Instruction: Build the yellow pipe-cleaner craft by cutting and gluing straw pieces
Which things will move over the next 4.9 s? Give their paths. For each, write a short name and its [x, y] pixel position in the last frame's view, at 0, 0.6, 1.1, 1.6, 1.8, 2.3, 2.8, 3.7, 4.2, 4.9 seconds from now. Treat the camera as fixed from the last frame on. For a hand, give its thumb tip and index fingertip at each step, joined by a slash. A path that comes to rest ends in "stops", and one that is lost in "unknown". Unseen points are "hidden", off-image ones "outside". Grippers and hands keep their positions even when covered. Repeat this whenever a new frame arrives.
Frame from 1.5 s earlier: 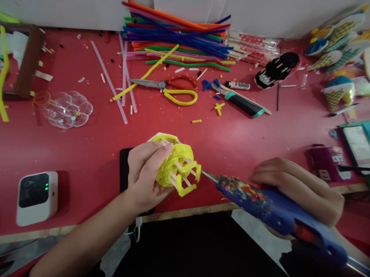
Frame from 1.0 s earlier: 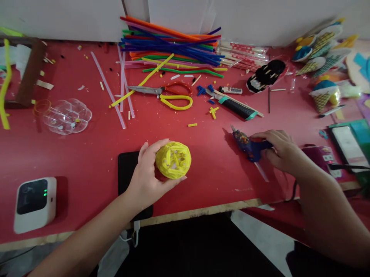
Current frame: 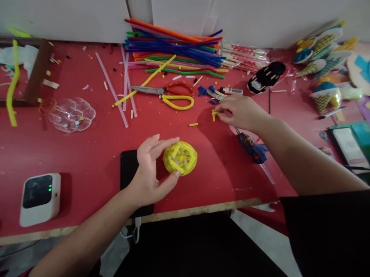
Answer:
short yellow pipe-cleaner piece: [194, 125] [194, 125] [194, 125] [194, 127] [194, 124] [184, 167] [184, 168] [185, 167] [189, 170] [186, 170]
short yellow pipe-cleaner piece: [216, 113] [217, 113] [210, 123] hidden hidden hidden hidden hidden hidden [214, 124]
left hand: [174, 172]/[178, 147] [178, 172]/[172, 147] [179, 174]/[172, 146] [180, 174]/[168, 142] [179, 171]/[177, 148] [185, 177]/[166, 142] [186, 177]/[166, 141] [186, 178]/[166, 142] [183, 174]/[176, 148] [178, 181]/[170, 150]
right hand: [217, 115]/[212, 117] [227, 107]/[220, 107] [215, 121]/[211, 122] [195, 127]/[195, 129] [195, 124]/[193, 127] [184, 166]/[189, 167] [185, 168]/[189, 169] [187, 168]/[189, 169] [204, 146]/[198, 143] [197, 168]/[192, 168]

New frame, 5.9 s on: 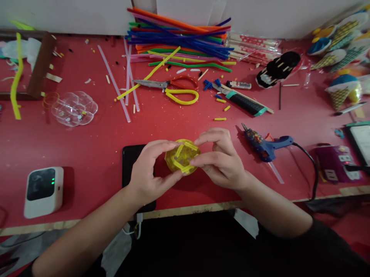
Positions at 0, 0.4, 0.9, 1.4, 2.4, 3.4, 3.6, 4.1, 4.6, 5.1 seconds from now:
yellow pipe-cleaner tiered craft: [182, 157] [183, 157] [184, 156] [183, 157] [184, 156] [169, 157] [164, 152] [168, 107] [164, 119] [170, 126]
blue hot glue gun: [263, 146] [263, 146] [263, 146] [263, 146] [263, 146] [263, 146] [263, 145] outside [301, 154] hidden
short yellow pipe-cleaner piece: [188, 168] [189, 169] [194, 162] [194, 162] [195, 160] hidden hidden hidden hidden hidden
left hand: [183, 174]/[176, 146] [179, 174]/[172, 141] [182, 170]/[175, 138] [182, 170]/[175, 140] [192, 193]/[169, 138] [175, 179]/[161, 129] [151, 165]/[167, 134] [191, 141]/[166, 92] [181, 136]/[152, 99] [180, 144]/[168, 106]
right hand: [198, 160]/[190, 165] [199, 162]/[192, 166] [205, 164]/[195, 168] [202, 161]/[194, 166] [208, 152]/[216, 147] [285, 152]/[271, 141] [273, 150]/[265, 138] [299, 99]/[320, 77] [228, 149]/[226, 142] [231, 161]/[219, 153]

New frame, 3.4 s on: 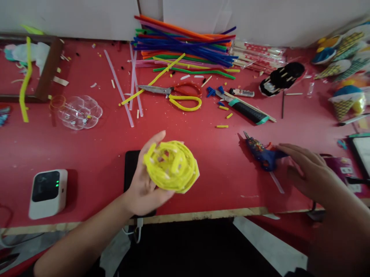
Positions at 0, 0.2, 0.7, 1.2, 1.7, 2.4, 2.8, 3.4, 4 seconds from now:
yellow pipe-cleaner tiered craft: [172, 166] [168, 162] [174, 119] [168, 127] [175, 134] [175, 133] [178, 136] stops
blue hot glue gun: [264, 155] [266, 156] hidden hidden hidden hidden [269, 182] [267, 181] [257, 175]
left hand: [178, 187]/[165, 137] [156, 176]/[170, 142] [195, 153]/[172, 103] [184, 143]/[158, 108] [183, 151]/[173, 117] [186, 153]/[176, 118] [189, 152]/[181, 121] [182, 148]/[184, 125] [182, 148]/[185, 126]
right hand: [287, 161]/[274, 149] [275, 159]/[267, 147] [303, 112]/[325, 91] [230, 159]/[228, 152] [233, 172]/[222, 163] [234, 164]/[221, 160] [229, 166]/[217, 162] [231, 166]/[216, 161] [229, 173]/[216, 161]

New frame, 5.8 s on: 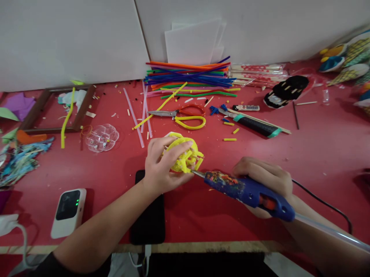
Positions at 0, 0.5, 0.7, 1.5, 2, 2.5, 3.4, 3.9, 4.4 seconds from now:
yellow pipe-cleaner tiered craft: [184, 153] [182, 152] [182, 152] [182, 152] [173, 146] [176, 149] [184, 156] [189, 165] [188, 162]
blue hot glue gun: [249, 192] [252, 190] [252, 188] [251, 187] [222, 162] [223, 172] stops
short yellow pipe-cleaner piece: [236, 131] [236, 131] [236, 131] [236, 131] [236, 131] [237, 130] [206, 164] [193, 164] [191, 164]
left hand: [197, 169]/[189, 146] [189, 163]/[188, 143] [186, 162]/[187, 143] [185, 160]/[187, 142] [178, 152]/[176, 134] [181, 154]/[179, 136] [194, 164]/[185, 154] [203, 175]/[194, 162] [204, 172]/[191, 159]
right hand: [239, 189]/[236, 183] [242, 185]/[238, 180] [241, 185]/[239, 180] [241, 184]/[239, 180] [240, 167]/[225, 154] [240, 131]/[233, 132] [199, 152]/[197, 157] [195, 160]/[194, 163] [196, 160]/[196, 162]

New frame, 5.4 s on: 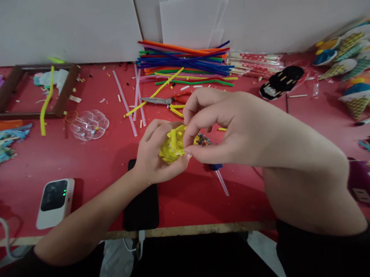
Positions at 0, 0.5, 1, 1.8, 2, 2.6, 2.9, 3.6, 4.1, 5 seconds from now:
yellow pipe-cleaner tiered craft: [174, 146] [174, 146] [177, 149] [184, 154] [183, 153] [185, 164] [182, 163] [170, 150] [173, 149] [182, 153]
blue hot glue gun: [210, 154] [210, 154] [210, 154] [210, 154] [210, 154] [210, 154] [210, 154] [213, 152] [247, 139] [268, 144]
left hand: [191, 157]/[186, 141] [188, 158]/[185, 141] [190, 159]/[189, 134] [195, 167]/[194, 146] [191, 161]/[193, 143] [192, 175]/[191, 158] [193, 174]/[195, 157] [179, 170]/[184, 135] [179, 160]/[176, 132] [196, 164]/[193, 136]
right hand: [191, 149]/[187, 155] [188, 154]/[188, 159] [192, 154]/[189, 162] [175, 137]/[166, 132] [174, 120]/[171, 125] [173, 152]/[159, 144] [174, 147]/[161, 137] [232, 159]/[216, 147] [225, 146]/[228, 146] [230, 155]/[233, 155]

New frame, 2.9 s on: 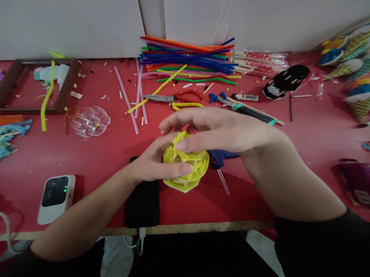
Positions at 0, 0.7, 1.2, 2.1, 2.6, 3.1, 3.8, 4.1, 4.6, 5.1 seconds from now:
yellow pipe-cleaner tiered craft: [186, 161] [173, 147] [176, 146] [185, 150] [180, 140] [180, 141] [179, 143] [179, 143] stops
blue hot glue gun: [217, 157] [215, 151] [250, 138] [272, 144] [258, 182] [252, 186] [253, 186] [254, 186] [255, 187] [256, 189]
left hand: [197, 171]/[198, 155] [182, 167]/[187, 132] [182, 157]/[179, 129] [199, 162]/[197, 134] [191, 154]/[190, 128] [192, 155]/[192, 129] [192, 154]/[188, 131] [193, 153]/[191, 130] [192, 151]/[192, 133] [190, 149]/[191, 133]
right hand: [178, 144]/[164, 134] [234, 158]/[218, 146] [228, 145]/[231, 145] [233, 154]/[236, 154] [234, 178]/[226, 169] [238, 176]/[228, 172] [241, 172]/[232, 175] [238, 175]/[232, 176] [240, 176]/[234, 176] [242, 178]/[233, 177]

